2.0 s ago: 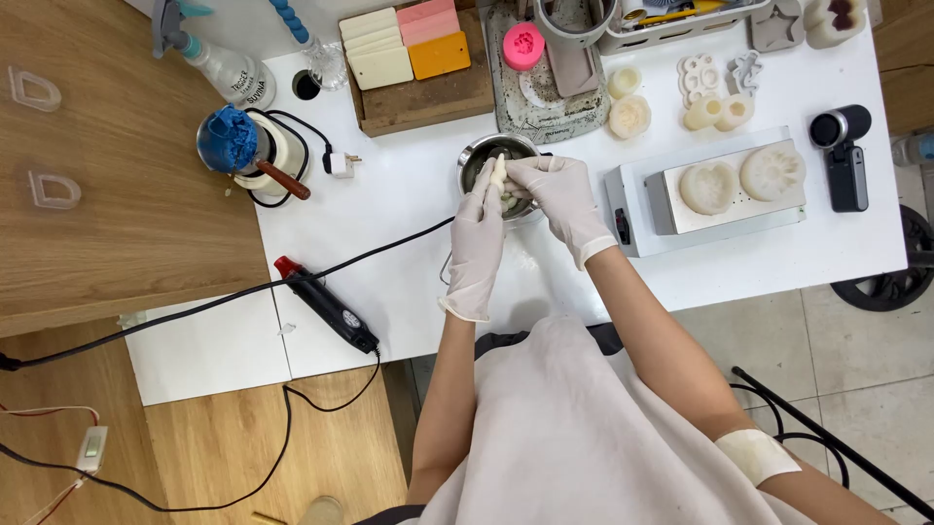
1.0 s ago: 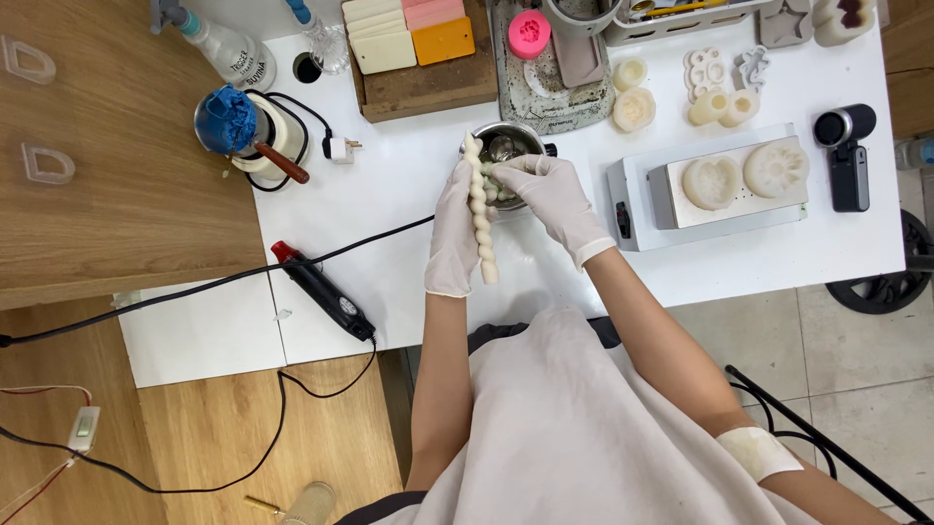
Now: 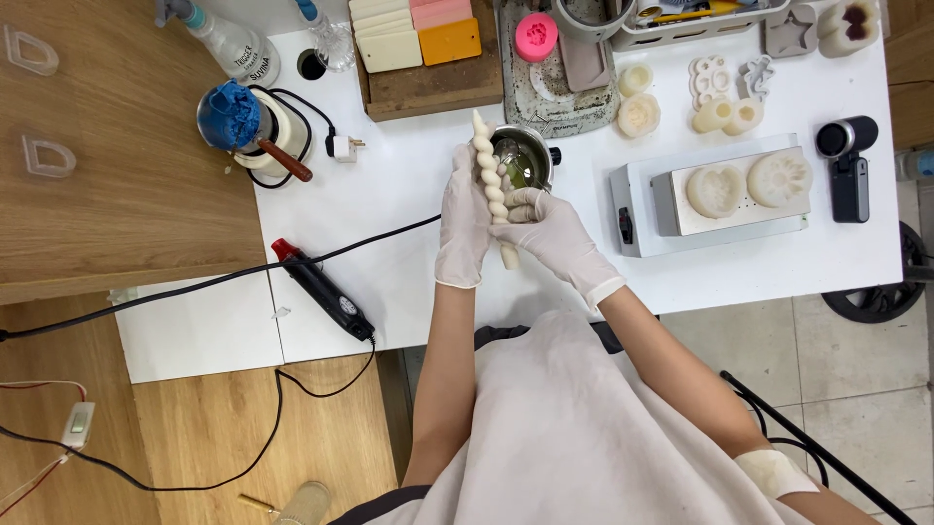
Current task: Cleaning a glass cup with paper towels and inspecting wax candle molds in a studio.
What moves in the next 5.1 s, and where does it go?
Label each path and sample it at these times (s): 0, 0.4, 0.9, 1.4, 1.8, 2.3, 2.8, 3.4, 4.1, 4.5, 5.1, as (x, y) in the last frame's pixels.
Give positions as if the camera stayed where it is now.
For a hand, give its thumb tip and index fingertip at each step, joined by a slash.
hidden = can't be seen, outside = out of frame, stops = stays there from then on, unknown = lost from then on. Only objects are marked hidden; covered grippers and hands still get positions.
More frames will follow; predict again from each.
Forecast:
white twisted candle: (493, 188) (503, 183) (527, 176) (554, 152) (554, 121) (581, 117) (596, 112) (623, 147) (591, 28) outside outside
blue twisted candle: (306, 7) (306, 7) (306, 7) (306, 7) (306, 7) outside outside outside (469, 58) (463, 57) (433, 48)
clear glass candlestick holder: (333, 44) (333, 44) (333, 44) (333, 44) (333, 44) (333, 44) (333, 44) (333, 44) (333, 44) (333, 44) outside
left hand: (458, 144)/(490, 135) (485, 137)/(503, 131) (508, 139)/(512, 120) (557, 173)/(538, 102) (521, 112)/(487, 27) outside outside (436, 4)/outside (445, 64)/(443, 56) (452, 66)/(442, 56) outside
right hand: (497, 231)/(501, 205) (505, 229)/(507, 202) (527, 223)/(529, 193) (557, 176)/(576, 116) (578, 124)/(587, 92) (618, 119)/(630, 86) (631, 116)/(644, 82) (655, 146)/(667, 119) outside outside outside

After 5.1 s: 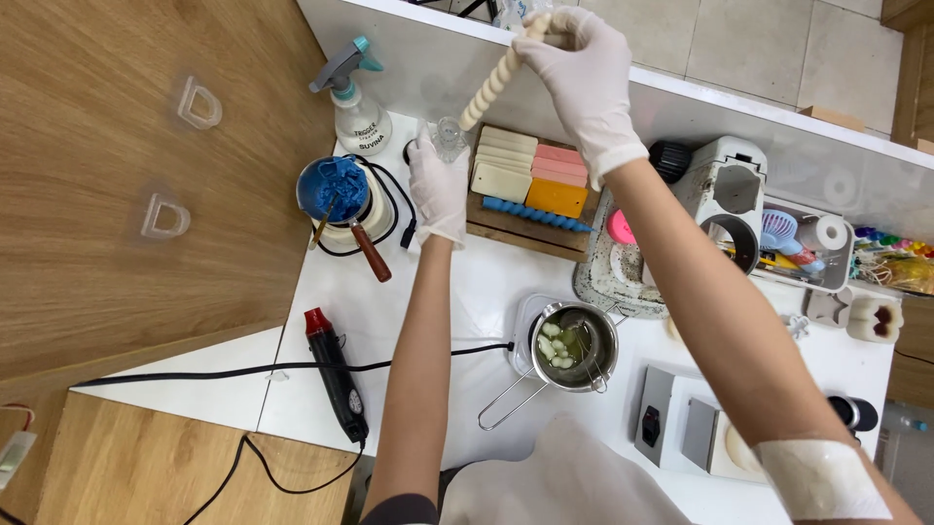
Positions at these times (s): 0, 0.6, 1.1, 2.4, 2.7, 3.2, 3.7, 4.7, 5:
white twisted candle: (501, 73) (535, 229) (520, 223) (537, 227) stops
clear glass candlestick holder: (447, 140) (429, 144) (447, 177) (594, 461) (624, 497) (695, 495) (632, 514) outside outside
left hand: (464, 147)/(426, 124) (454, 143)/(436, 123) (498, 181)/(457, 156) outside/(701, 518) outside outside outside/(691, 524) outside outside/(695, 520)
right hand: (521, 43)/(528, 26) (596, 233)/(588, 233) (571, 227)/(564, 235) outside/(648, 456) outside/(651, 494) outside (906, 418)/(892, 392) (748, 255)/(746, 241) (749, 244)/(751, 238)

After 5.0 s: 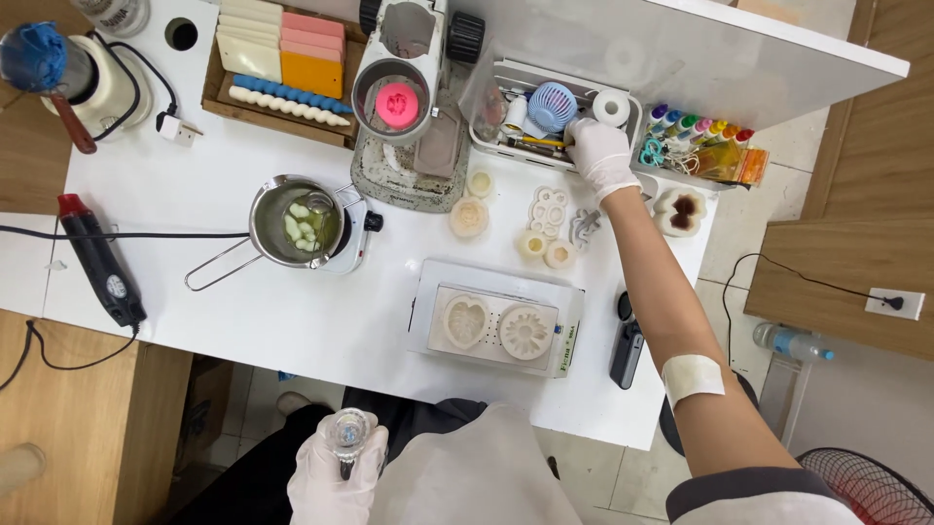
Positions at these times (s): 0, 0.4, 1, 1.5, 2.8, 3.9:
clear glass candlestick holder: (347, 435) (373, 429) (384, 418) (380, 409) (381, 409) (307, 453)
thin screwdriver with black cap: hidden hidden hidden hidden (555, 134) (633, 94)
left hand: (379, 437)/(360, 421) (403, 424)/(387, 415) (415, 419)/(400, 406) (409, 407)/(393, 399) (412, 407)/(395, 399) (342, 459)/(318, 443)
right hand: (570, 148)/(572, 142) (550, 153)/(556, 151) (547, 147)/(562, 162) (555, 155)/(550, 144) (570, 148)/(565, 139) (610, 81)/(631, 89)

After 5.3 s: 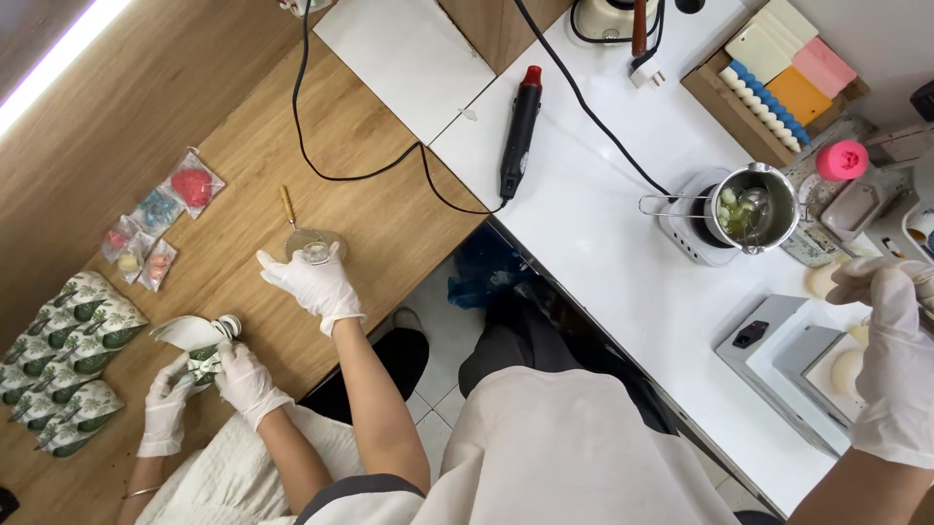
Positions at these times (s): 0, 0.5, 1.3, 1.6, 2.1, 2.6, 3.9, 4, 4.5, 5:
clear glass candlestick holder: (315, 257) (366, 242) (585, 230) (610, 253) (665, 286) (653, 279) (637, 262) (631, 262) stops
thin screwdriver with black cap: hidden (911, 309) (819, 294) (786, 302) (768, 293) (741, 296) (706, 282) (706, 281) (713, 275) (705, 271)
small cloudy glass cup: (312, 242) (361, 227) (594, 210) (633, 211) (630, 228) stops
left hand: (193, 372)/(190, 352) (380, 228)/(360, 224) (591, 216)/(586, 188) (633, 247)/(624, 232) (704, 307)/(671, 283) (681, 288)/(665, 279) (654, 267)/(649, 263) (649, 267)/(644, 261) (657, 269)/(647, 250) (662, 268)/(646, 245)
right hand: (887, 275)/(853, 293) (882, 281)/(851, 294) (850, 276)/(803, 277) (793, 284)/(771, 289) (745, 289)/(731, 287) (724, 286)/(706, 285) (698, 272)/(682, 275) (699, 271)/(684, 274) (703, 266)/(687, 268) (694, 263)/(680, 263)

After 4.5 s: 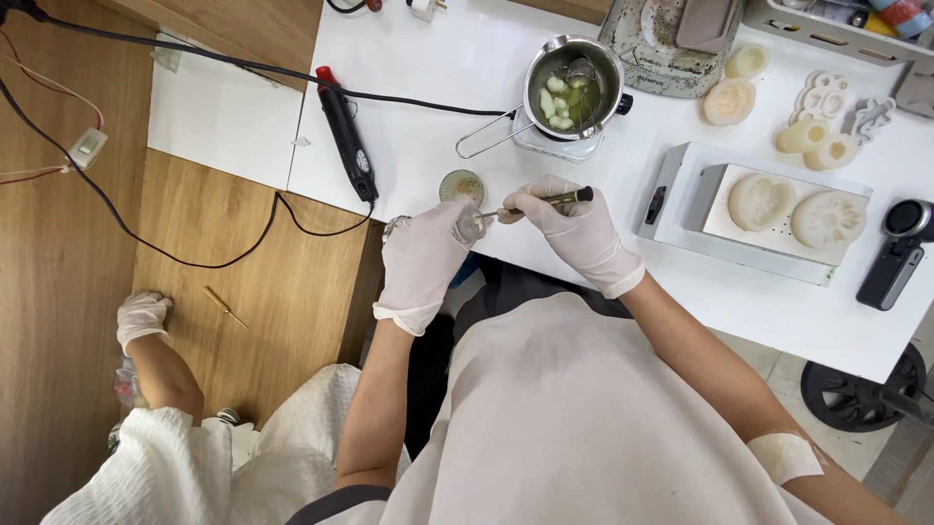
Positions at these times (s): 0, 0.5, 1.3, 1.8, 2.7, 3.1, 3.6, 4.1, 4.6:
clear glass candlestick holder: (454, 227) (452, 226) (444, 220) (430, 191) (409, 183) (409, 190) (425, 217) stops
thin screwdriver with black cap: (537, 204) (531, 203) (525, 197) (507, 185) (499, 204) (516, 199) (507, 247) stops
left hand: (484, 225)/(471, 210) (486, 223)/(467, 205) (478, 219)/(460, 200) (450, 184)/(446, 182) (432, 182)/(430, 174) (444, 189)/(425, 182) (457, 219)/(446, 204) (465, 210)/(457, 206) (460, 216)/(446, 199)
right hand: (520, 202)/(510, 210) (514, 202)/(503, 207) (510, 193)/(500, 200) (487, 188)/(480, 186) (488, 208)/(480, 197) (502, 200)/(494, 188) (486, 245)/(482, 231) (484, 246)/(484, 234) (478, 242)/(475, 229)

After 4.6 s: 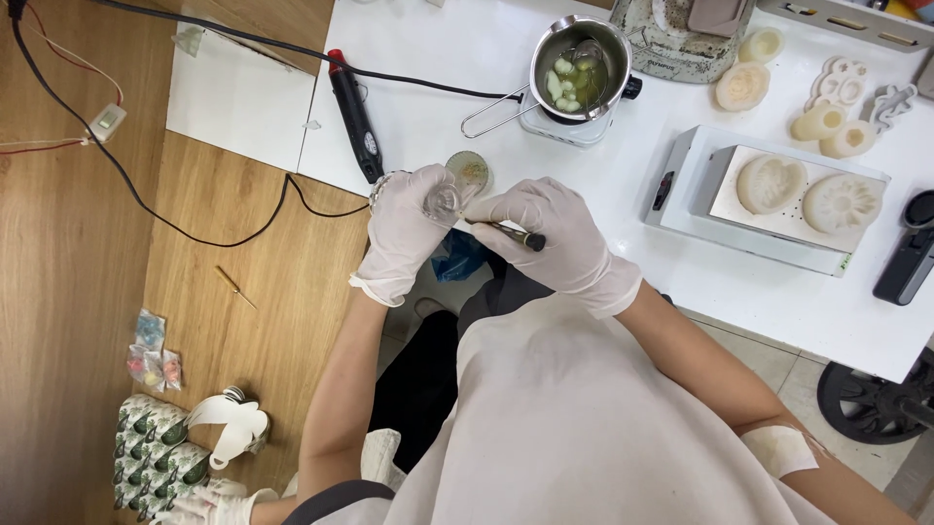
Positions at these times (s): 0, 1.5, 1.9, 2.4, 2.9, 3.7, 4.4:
clear glass candlestick holder: (430, 200) (418, 192) (420, 192) (424, 191) (416, 185) (422, 180) (438, 188)
thin screwdriver with black cap: (502, 229) (505, 203) (502, 215) (499, 230) (504, 212) (497, 201) (522, 178)
left hand: (464, 202)/(450, 184) (447, 203)/(446, 189) (446, 200)/(447, 185) (446, 196)/(445, 181) (431, 182)/(436, 181) (434, 180)/(436, 180) (477, 204)/(461, 139)
right hand: (478, 225)/(475, 211) (485, 203)/(482, 195) (478, 217)/(475, 201) (478, 233)/(473, 209) (491, 214)/(490, 199) (484, 205)/(482, 191) (518, 174)/(512, 170)

